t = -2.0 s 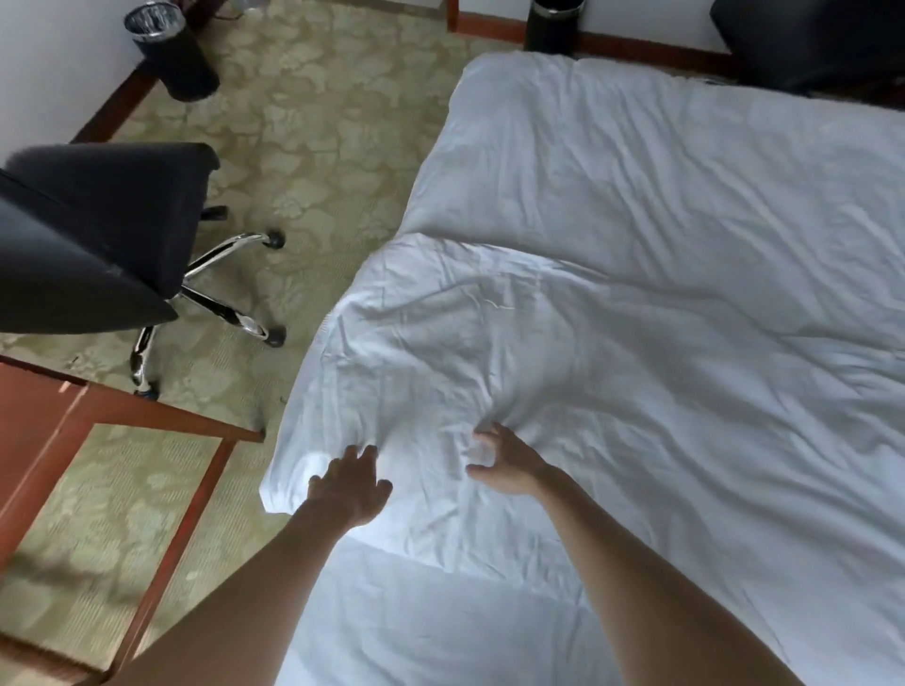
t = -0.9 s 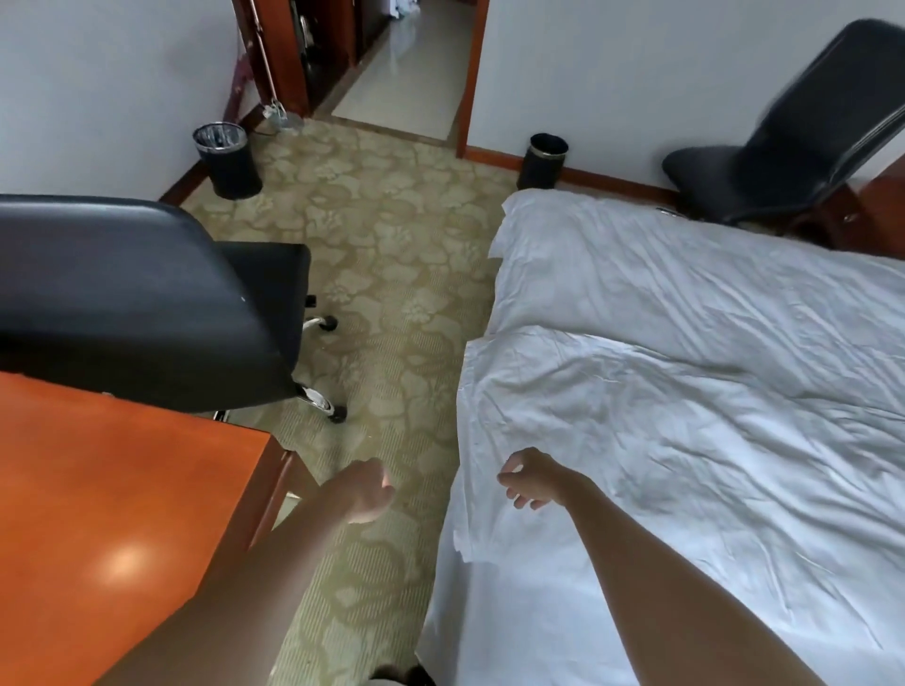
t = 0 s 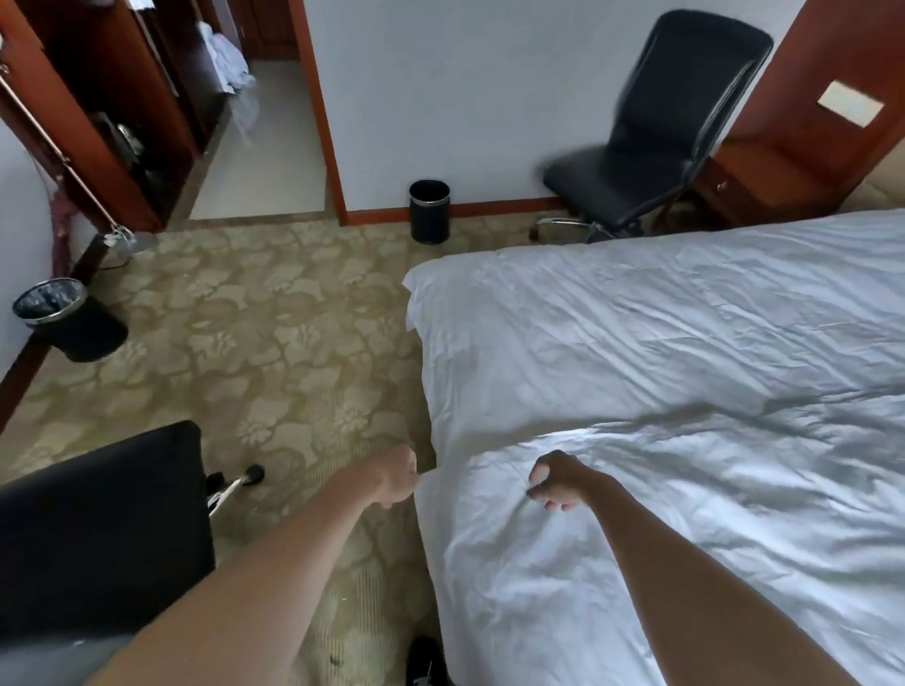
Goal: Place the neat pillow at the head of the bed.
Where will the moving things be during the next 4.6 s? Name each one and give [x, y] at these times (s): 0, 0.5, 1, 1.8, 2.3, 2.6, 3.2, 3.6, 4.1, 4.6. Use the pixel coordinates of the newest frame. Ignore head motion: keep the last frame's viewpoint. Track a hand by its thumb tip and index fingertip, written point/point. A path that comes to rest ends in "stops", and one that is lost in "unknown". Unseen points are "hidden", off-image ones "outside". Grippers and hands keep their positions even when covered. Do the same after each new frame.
left hand: [408, 471]/[404, 491] [412, 328]/[409, 342] [396, 197]/[394, 210] [455, 92]/[451, 93] [529, 94]/[528, 96] [559, 77]/[555, 76] [643, 80]/[639, 88] [708, 93]/[702, 101] [822, 107]/[814, 117] outside/[899, 162]
right hand: [532, 495]/[533, 485] [497, 357]/[500, 356] [469, 207]/[474, 212] [500, 119]/[509, 122] [555, 119]/[563, 125] [579, 102]/[584, 109] [649, 118]/[650, 128] [720, 133]/[721, 139] [827, 147]/[826, 148] [903, 202]/[901, 204]

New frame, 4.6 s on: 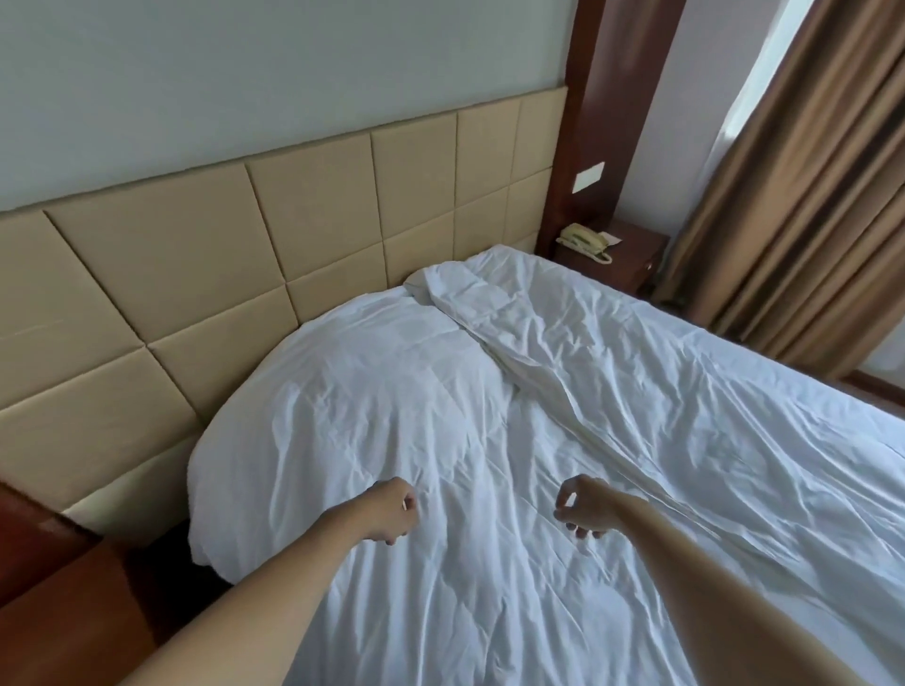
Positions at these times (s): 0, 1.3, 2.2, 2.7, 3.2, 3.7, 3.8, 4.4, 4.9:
white duvet: [608, 446] [608, 446] [516, 347] [496, 349] [501, 375] [610, 456] [610, 456] [655, 502] [647, 545]
left hand: [407, 508]/[408, 521] [449, 345]/[463, 319] [459, 316]/[451, 316] [392, 311]/[406, 306] [441, 368]/[452, 364] [558, 478]/[591, 449] [571, 491]/[601, 457] [597, 494]/[599, 498] [572, 540]/[581, 524]
right hand: [558, 512]/[562, 514] [502, 367]/[514, 351] [515, 367]/[519, 376] [484, 376]/[484, 385] [486, 408]/[481, 416] [624, 520]/[638, 490] [652, 535]/[666, 498] [701, 545]/[711, 552] [671, 626]/[685, 597]

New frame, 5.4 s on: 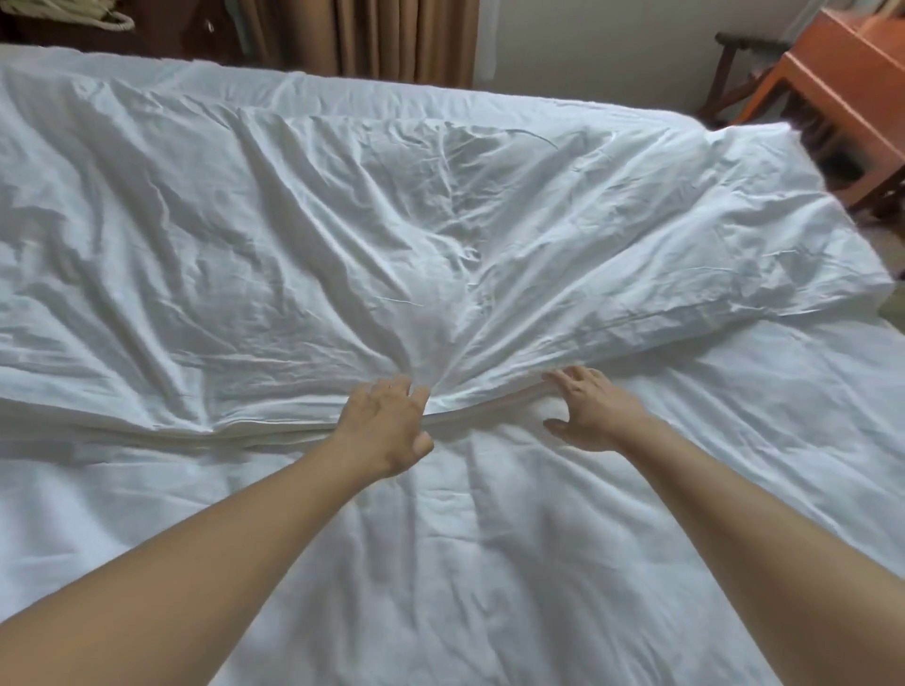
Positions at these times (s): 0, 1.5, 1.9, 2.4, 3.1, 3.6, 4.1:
white duvet: [424, 368] [667, 311] [660, 362] [63, 403] stops
left hand: [430, 428]/[418, 404] [610, 358]/[600, 356] [648, 450]/[618, 396] [560, 546]/[545, 474] outside outside outside
right hand: [541, 419]/[542, 366] [851, 328]/[851, 293] [786, 416]/[826, 388] [607, 508]/[599, 458] outside outside outside

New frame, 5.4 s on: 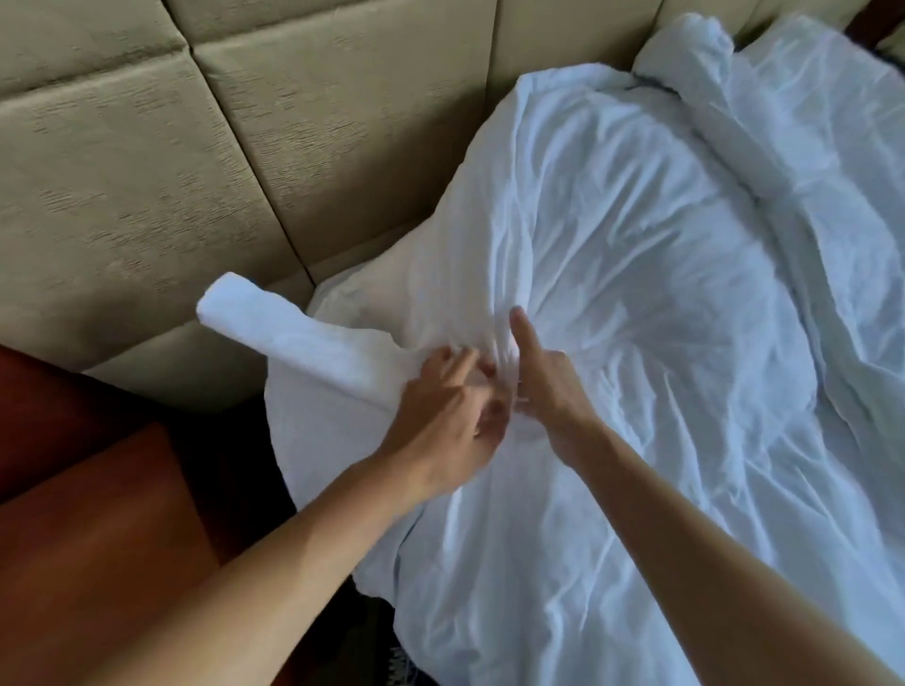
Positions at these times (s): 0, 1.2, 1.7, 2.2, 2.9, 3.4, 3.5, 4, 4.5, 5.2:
white duvet: [707, 382] outside outside outside outside outside outside outside [822, 271] outside
left hand: [508, 416]/[499, 425] outside/[762, 536] unknown
right hand: [503, 315]/[490, 382] [812, 597]/outside unknown

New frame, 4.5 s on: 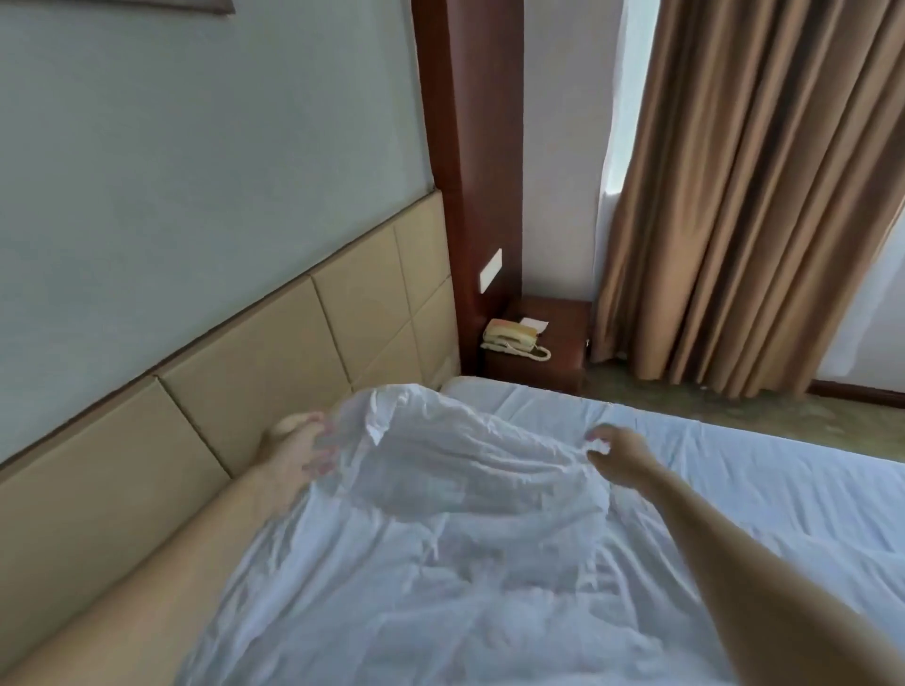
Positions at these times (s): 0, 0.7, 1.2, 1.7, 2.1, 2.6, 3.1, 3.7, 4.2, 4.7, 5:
white duvet: [523, 566] outside stops
left hand: [321, 425]/[330, 423] outside outside outside unknown
right hand: [592, 453]/[589, 442] outside unknown

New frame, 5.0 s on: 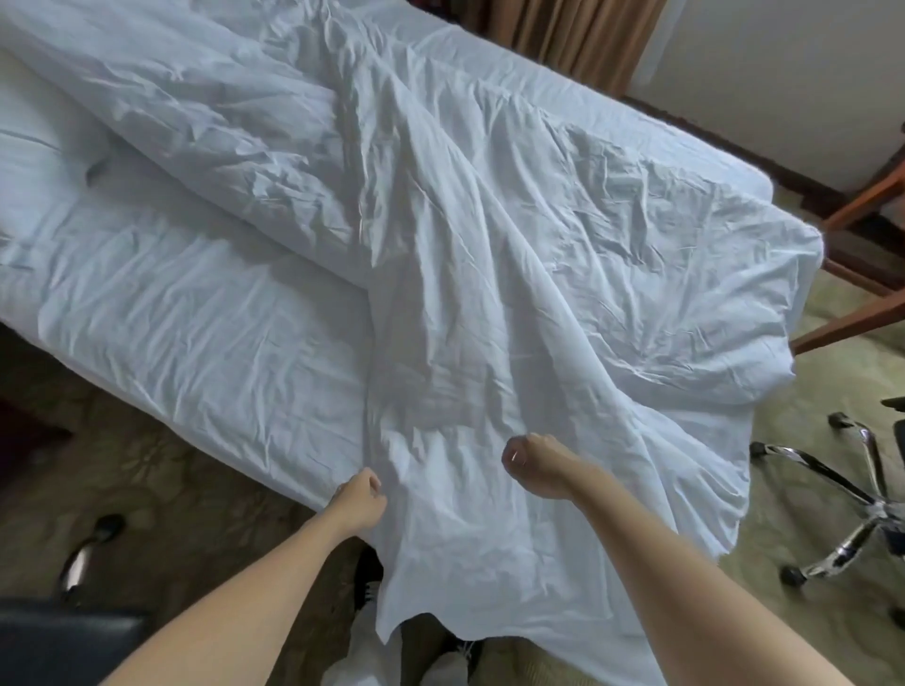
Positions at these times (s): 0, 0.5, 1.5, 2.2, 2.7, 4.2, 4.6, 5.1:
white duvet: [445, 240] [477, 291] [522, 258] [573, 250] [637, 199] [675, 136] [695, 129] [739, 96]
left hand: [379, 493]/[377, 492] [426, 495]/[381, 496] [686, 556]/[665, 530] outside outside outside outside outside
right hand: [514, 458]/[507, 467] [470, 518]/[476, 489] [793, 631]/[768, 608] outside outside outside [878, 126]/[881, 132] [856, 135]/[863, 150]

